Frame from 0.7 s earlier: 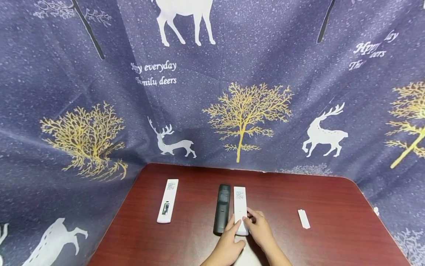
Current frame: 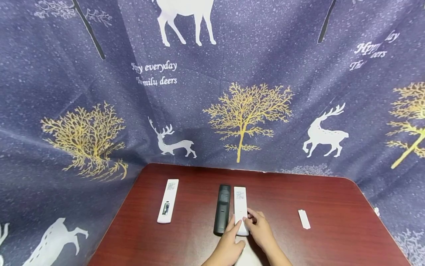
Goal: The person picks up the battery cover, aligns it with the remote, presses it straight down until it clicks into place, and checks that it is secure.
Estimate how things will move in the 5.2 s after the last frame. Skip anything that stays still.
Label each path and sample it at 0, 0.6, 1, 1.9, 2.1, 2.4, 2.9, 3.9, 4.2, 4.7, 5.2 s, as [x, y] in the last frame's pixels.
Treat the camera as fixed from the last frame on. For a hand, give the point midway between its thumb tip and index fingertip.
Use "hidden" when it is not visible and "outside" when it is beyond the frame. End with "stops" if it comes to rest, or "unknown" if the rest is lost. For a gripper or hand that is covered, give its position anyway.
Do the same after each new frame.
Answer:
right hand: [244, 215] [245, 215] [245, 215] [247, 212] [247, 212] [248, 211] [250, 211] [256, 211] [257, 211] [262, 210] [265, 209]

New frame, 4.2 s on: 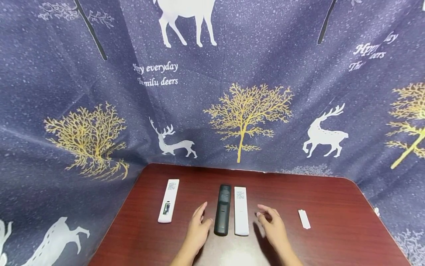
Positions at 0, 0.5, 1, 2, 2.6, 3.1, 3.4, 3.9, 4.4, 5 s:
left hand: [208, 212] [202, 211] [196, 207] [185, 204] [177, 203] [171, 203] [168, 204] [165, 205] [161, 209] [161, 211]
right hand: [258, 210] [262, 210] [265, 209] [273, 209] [279, 209] [286, 209] [291, 210] [298, 210] [303, 213] [306, 216]

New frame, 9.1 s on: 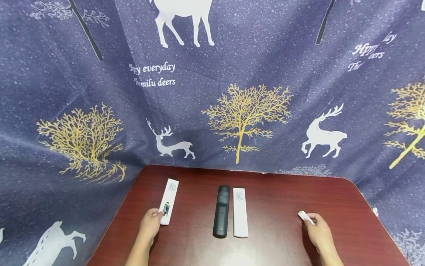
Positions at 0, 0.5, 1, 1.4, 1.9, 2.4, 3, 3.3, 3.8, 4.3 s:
white remote control: [169, 202] [169, 203] [169, 203] [171, 203] [173, 202] [176, 200] [180, 198] [182, 198] [186, 200] [190, 200]
small white battery cover: [306, 218] [304, 218] [302, 218] [301, 218] [298, 218] [297, 217] [295, 217] [293, 217] [290, 216] [286, 216]
left hand: [159, 212] [159, 213] [160, 214] [161, 215] [164, 214] [168, 214] [174, 213] [177, 213] [181, 215] [186, 214]
right hand: [306, 218] [304, 218] [304, 218] [303, 218] [300, 218] [298, 218] [296, 216] [295, 216] [291, 214] [288, 213]

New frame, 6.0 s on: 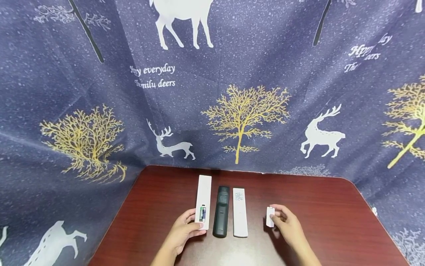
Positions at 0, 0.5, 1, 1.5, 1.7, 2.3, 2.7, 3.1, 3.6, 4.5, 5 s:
white remote control: [203, 202] [207, 203] [211, 203] [214, 203] [215, 203] [220, 203] [222, 204] [225, 204] [227, 205] [232, 207] [233, 207]
small white battery cover: [270, 216] [266, 216] [262, 216] [258, 216] [256, 216] [251, 216] [246, 216] [242, 217] [238, 217] [233, 217] [231, 217]
left hand: [200, 218] [204, 219] [208, 219] [211, 218] [213, 219] [217, 219] [219, 220] [221, 220] [225, 220] [229, 222] [229, 223]
right hand: [270, 212] [267, 212] [263, 212] [259, 211] [257, 211] [252, 211] [248, 211] [244, 212] [240, 213] [235, 213] [233, 214]

